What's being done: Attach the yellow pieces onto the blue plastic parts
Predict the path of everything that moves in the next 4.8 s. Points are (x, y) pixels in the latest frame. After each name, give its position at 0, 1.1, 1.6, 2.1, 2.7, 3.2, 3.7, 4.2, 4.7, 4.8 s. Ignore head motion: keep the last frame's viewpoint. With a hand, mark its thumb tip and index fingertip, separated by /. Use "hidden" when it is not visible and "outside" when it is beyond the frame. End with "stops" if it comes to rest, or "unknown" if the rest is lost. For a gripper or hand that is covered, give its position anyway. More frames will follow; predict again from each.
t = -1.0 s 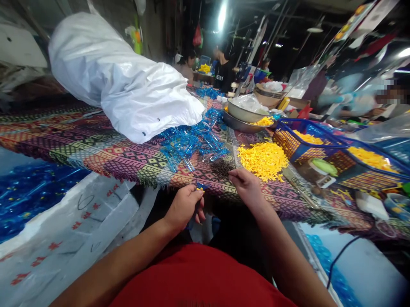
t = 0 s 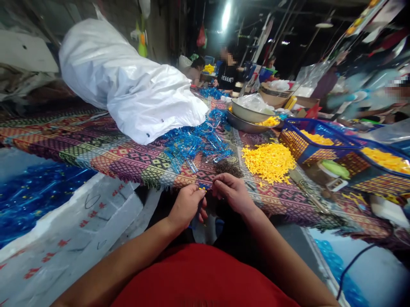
blue plastic part with yellow piece: (202, 188) (203, 191) (205, 196) (208, 201) (208, 198) (208, 195) stops
left hand: (205, 191)/(205, 197) (207, 196)/(205, 204) (209, 202)/(207, 209) (210, 206)/(209, 214) (212, 203)/(209, 212) (210, 203)/(210, 206) (207, 204)/(207, 209) (206, 200)/(207, 207) stops
right hand: (216, 182)/(213, 182) (211, 196)/(207, 196) (213, 197)/(208, 199) (213, 198)/(210, 199) (216, 200)/(211, 199) (218, 198)/(212, 197) (216, 199)/(209, 199) (214, 196)/(207, 195) (241, 184)/(237, 183) (251, 183)/(249, 184)

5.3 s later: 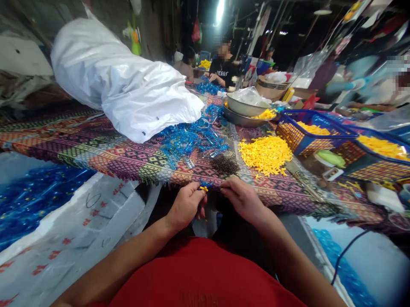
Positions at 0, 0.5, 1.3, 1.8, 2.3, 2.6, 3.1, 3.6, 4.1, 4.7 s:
blue plastic part with yellow piece: (203, 187) (205, 185) (202, 184) (197, 186) (199, 187) (194, 186) (183, 182) (176, 180) stops
translucent blue plastic shell: (218, 152) (218, 152) (218, 152) (218, 152) (218, 152) (218, 152) (209, 152) (200, 167) (198, 163) (201, 151)
left hand: (205, 193)/(206, 199) (205, 192)/(206, 198) (201, 190)/(203, 196) (199, 189)/(200, 195) (202, 190)/(202, 197) (197, 190)/(197, 196) (186, 185)/(187, 190) (179, 182)/(180, 188) stops
right hand: (226, 189)/(223, 190) (215, 189)/(215, 192) (207, 188)/(209, 191) (251, 177)/(250, 180) (236, 157)/(236, 160) (234, 152)/(232, 153) (218, 151)/(211, 149) (206, 167)/(202, 166) (200, 165)/(201, 156) (207, 150)/(201, 147)

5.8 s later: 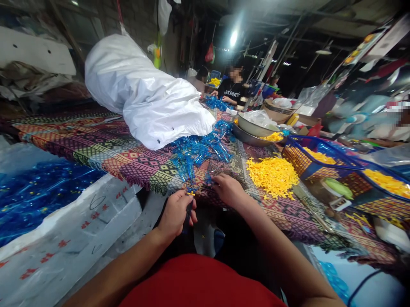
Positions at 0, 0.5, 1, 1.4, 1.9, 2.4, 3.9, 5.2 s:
blue plastic part with yellow piece: (190, 194) (191, 194) (196, 191) (198, 191) (190, 192) (192, 192) (200, 195) (203, 196)
translucent blue plastic shell: (209, 178) (206, 182) (219, 189) stops
left hand: (193, 196)/(194, 202) (193, 197)/(194, 202) (200, 198)/(202, 201) (202, 193)/(205, 197) (195, 195)/(196, 201) (196, 194)/(198, 199) (202, 200)/(203, 203) (204, 202)/(206, 208)
right hand: (212, 185)/(211, 180) (206, 188)/(203, 183) (204, 195)/(199, 194) (205, 193)/(203, 199) (194, 197)/(192, 200) (198, 194)/(193, 198) (206, 194)/(202, 191) (217, 198)/(208, 193)

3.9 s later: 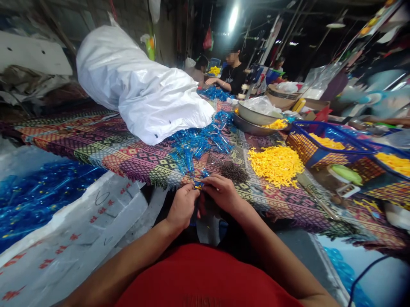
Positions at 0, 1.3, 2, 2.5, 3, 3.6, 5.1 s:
blue plastic part with yellow piece: (198, 187) (201, 188) (205, 192) (206, 191) (216, 194) (219, 195) (211, 194)
left hand: (201, 193)/(201, 194) (203, 194)/(204, 199) (207, 196)/(208, 203) (208, 195)/(208, 202) (217, 199)/(218, 205) (219, 199)/(221, 204) (213, 198)/(214, 206)
right hand: (204, 186)/(200, 184) (214, 190)/(205, 185) unknown

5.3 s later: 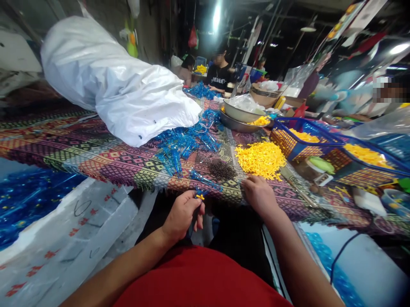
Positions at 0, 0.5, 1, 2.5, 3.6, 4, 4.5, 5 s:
blue plastic part with yellow piece: (199, 196) (198, 193) (197, 191) (193, 188) (198, 189) (198, 188) (198, 194) (202, 197)
translucent blue plastic shell: (205, 180) (205, 180) (205, 180) (201, 184) (201, 185) (201, 184) (201, 189) (205, 192)
left hand: (201, 199)/(202, 205) (204, 198)/(205, 204) (200, 196)/(205, 197) (198, 196)/(197, 186) (203, 197)/(204, 185) (203, 197)/(207, 189) (200, 196)/(205, 189) (200, 203)/(205, 196)
right hand: (243, 184)/(240, 185) (207, 200)/(201, 200) (202, 198)/(200, 204) (206, 189)/(203, 181) (204, 192)/(205, 190) (203, 191)/(207, 192) (200, 192)/(201, 190) (202, 193)/(205, 178)

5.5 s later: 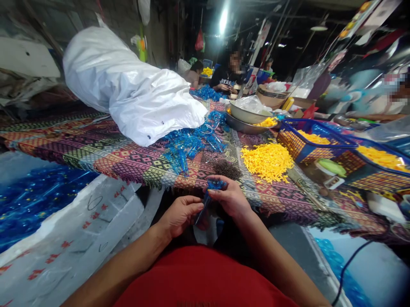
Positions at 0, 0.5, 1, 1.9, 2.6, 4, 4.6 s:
blue plastic part with yellow piece: (208, 197) (208, 200) (208, 199) (205, 194) (200, 192) (199, 186) (200, 186)
translucent blue plastic shell: (210, 193) (210, 195) (209, 194) (209, 190) (203, 188) (203, 183) (203, 182)
left hand: (205, 205)/(206, 205) (203, 219)/(209, 208) (203, 212)/(207, 208) (209, 209)/(210, 201) (206, 207)/(207, 200) (198, 203)/(204, 200) (200, 200)/(208, 190)
right hand: (209, 193)/(209, 178) (211, 193)/(210, 178) (210, 190)/(211, 178) (201, 195)/(202, 178) (203, 193)/(204, 178) (199, 194)/(200, 196) (200, 190)/(204, 195)

